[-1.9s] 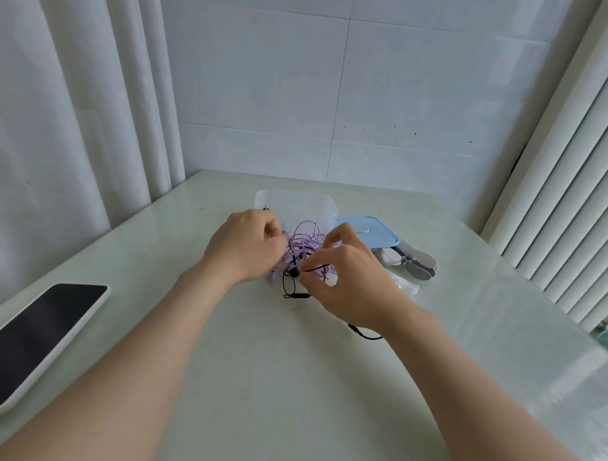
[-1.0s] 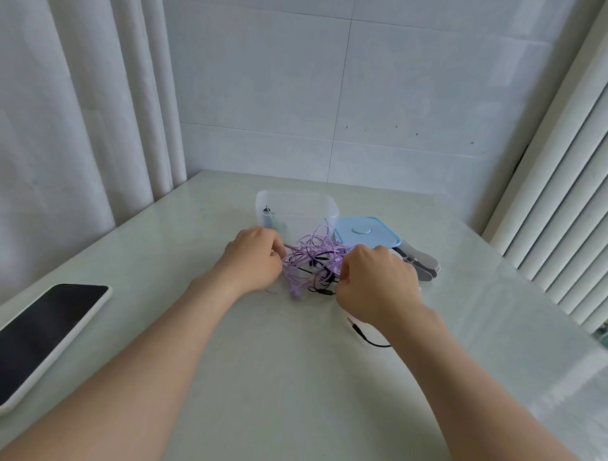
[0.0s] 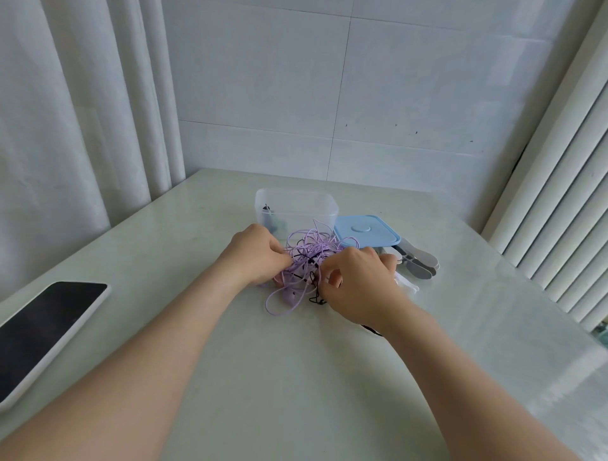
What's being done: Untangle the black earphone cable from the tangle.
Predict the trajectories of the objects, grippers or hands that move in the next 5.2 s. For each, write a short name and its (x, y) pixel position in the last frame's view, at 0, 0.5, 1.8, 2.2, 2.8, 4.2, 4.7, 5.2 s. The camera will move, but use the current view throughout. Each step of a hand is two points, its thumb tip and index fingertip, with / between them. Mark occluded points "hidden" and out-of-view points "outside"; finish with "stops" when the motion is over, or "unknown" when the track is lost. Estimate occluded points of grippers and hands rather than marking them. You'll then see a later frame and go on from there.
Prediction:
black wired earphones: (318, 290) (322, 278) (321, 274) (339, 232) (324, 247) (327, 218) (356, 248) (341, 236)
tangled purple earphones: (306, 257) (308, 260) (307, 262) (312, 246) (306, 247) (314, 247) (301, 246) (302, 251)
left hand: (285, 260)/(286, 273) (294, 250)/(293, 253) (313, 235)/(323, 205) (305, 248)/(310, 228) (271, 249)/(299, 230) (299, 235)/(301, 234) (294, 243)/(283, 221) (280, 237)/(282, 242)
right hand: (324, 274)/(322, 283) (337, 268)/(337, 274) (323, 222)/(312, 231) (376, 203)/(359, 211) (351, 236)/(377, 194) (385, 199)/(377, 201) (404, 194)/(395, 194) (361, 275)/(362, 267)

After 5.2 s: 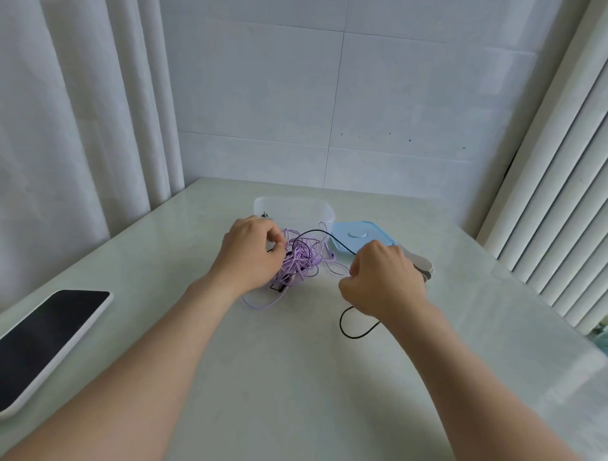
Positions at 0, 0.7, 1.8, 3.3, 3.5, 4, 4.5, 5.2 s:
black wired earphones: (337, 241) (319, 232) (324, 300) (319, 285) (322, 281) (342, 266) (340, 281) (343, 285)
tangled purple earphones: (300, 257) (313, 265) (304, 270) (308, 259) (308, 255) (274, 248) (287, 255) (302, 255)
left hand: (278, 243)/(281, 248) (314, 275)/(292, 258) (322, 238)/(312, 273) (302, 228)/(289, 251) (288, 227)/(279, 247) (244, 222)/(242, 230) (273, 237)/(293, 225) (319, 244)/(310, 202)
right hand: (358, 279)/(359, 271) (357, 238)/(333, 234) (341, 270)/(322, 265) (331, 241)/(332, 244) (354, 239)/(347, 232) (395, 261)/(381, 219) (369, 237)/(347, 227) (337, 235)/(339, 233)

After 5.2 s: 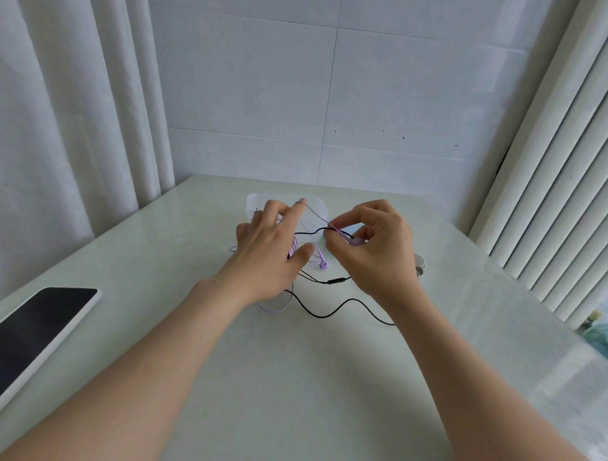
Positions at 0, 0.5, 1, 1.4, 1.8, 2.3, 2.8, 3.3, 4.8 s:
black wired earphones: (334, 280) (330, 292) (316, 301) (306, 306) (305, 273) (320, 294) (324, 295) (315, 300) (302, 267)
tangled purple earphones: (294, 251) (280, 258) (271, 255) (296, 253) (289, 260) (297, 273) (302, 271) (304, 263) (299, 248)
left hand: (311, 240)/(302, 198) (275, 215)/(250, 199) (253, 230)/(232, 208) (314, 249)/(308, 246) (284, 228)/(284, 238) (302, 236)/(305, 242) (298, 241)/(301, 245) (290, 247)/(303, 244) (220, 226)/(239, 218)
right hand: (329, 231)/(330, 229) (336, 230)/(345, 249) (330, 248)/(311, 258) (350, 230)/(330, 223) (384, 218)/(375, 215) (317, 243)/(308, 235) (358, 219)/(338, 223) (338, 225)/(331, 227) (414, 217)/(407, 207)

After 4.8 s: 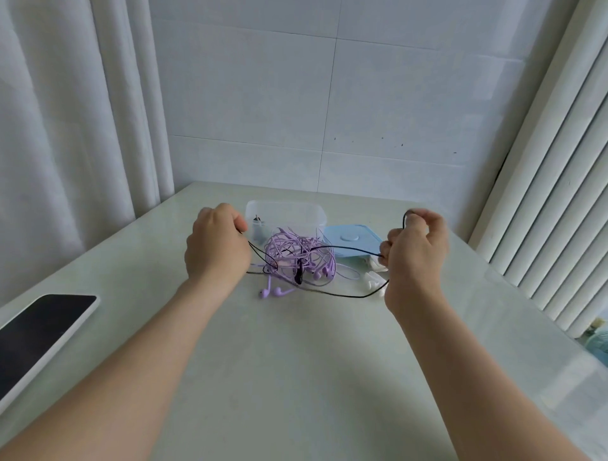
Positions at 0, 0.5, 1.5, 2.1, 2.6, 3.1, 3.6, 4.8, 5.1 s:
black wired earphones: (300, 274) (298, 290) (307, 300) (314, 301) (313, 297) (313, 299) (312, 313) (327, 314) (325, 308)
tangled purple earphones: (297, 255) (297, 268) (297, 268) (301, 272) (296, 263) (297, 272) (289, 287) (316, 294) (316, 285)
left hand: (219, 233)/(238, 225) (232, 222)/(244, 219) (262, 261)/(267, 267) (278, 266)/(280, 276) (262, 220)/(268, 221) (279, 231)/(277, 234) (300, 227)/(311, 215) (322, 275)/(321, 278) (313, 258)/(302, 261)
right hand: (411, 224)/(405, 214) (355, 231)/(359, 244) (315, 244)/(316, 232) (329, 269)/(324, 270) (329, 268)/(346, 283) (336, 263)/(345, 280) (300, 251)/(299, 252) (348, 224)/(333, 226) (362, 227)/(340, 224)

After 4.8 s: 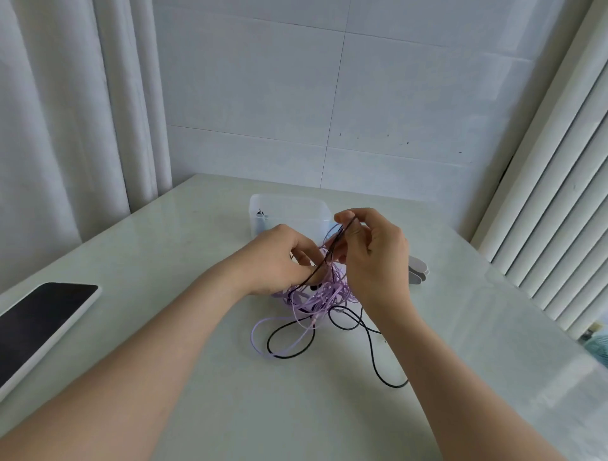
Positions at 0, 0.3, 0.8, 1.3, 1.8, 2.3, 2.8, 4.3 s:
black wired earphones: (331, 310) (329, 304) (325, 299) (328, 297) (333, 296) (334, 297) (339, 298) (346, 303)
tangled purple earphones: (321, 290) (321, 280) (314, 267) (317, 273) (321, 269) (321, 272) (321, 274) (328, 275)
left hand: (326, 271)/(326, 273) (318, 253)/(307, 256) (313, 235)/(294, 244) (316, 253)/(282, 245) (315, 219)/(303, 252) (321, 248)/(313, 252) (318, 236)/(307, 247) (314, 244)/(318, 257)
right hand: (355, 220)/(339, 222) (369, 223)/(346, 219) (367, 220)/(343, 220) (376, 219)/(352, 223) (386, 218)/(362, 219) (380, 216)/(356, 220) (381, 207)/(355, 225) (401, 213)/(376, 227)

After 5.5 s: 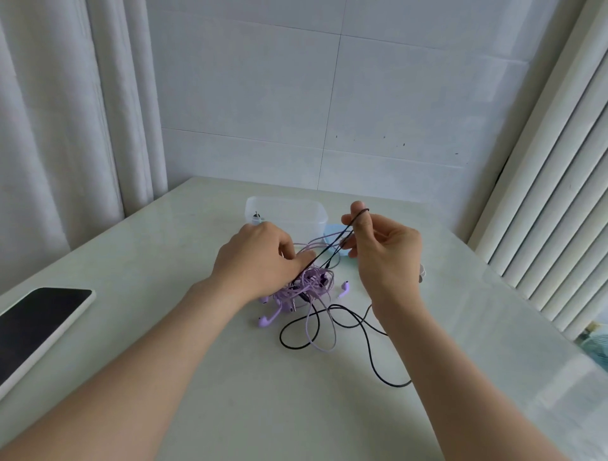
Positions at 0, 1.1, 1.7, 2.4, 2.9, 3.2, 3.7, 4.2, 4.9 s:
black wired earphones: (331, 307) (327, 307) (328, 308) (333, 308) (334, 309) (333, 309) (332, 308) (333, 320) (337, 315)
tangled purple earphones: (306, 285) (303, 286) (303, 291) (305, 294) (306, 296) (305, 292) (303, 286) (305, 296) (305, 300)
left hand: (315, 250)/(287, 265) (289, 261)/(313, 257) (290, 267)/(299, 274) (323, 258)/(330, 267) (321, 268)/(309, 266) (308, 267)/(309, 245) (302, 258)/(315, 258) (308, 286)/(308, 284) (301, 274)/(315, 287)
right hand: (360, 204)/(344, 220) (343, 256)/(334, 261) (341, 240)/(331, 250) (342, 229)/(334, 238) (363, 224)/(358, 220) (356, 247)/(345, 246) (350, 246)/(336, 234) (332, 278)/(321, 282) (315, 272)/(317, 274)

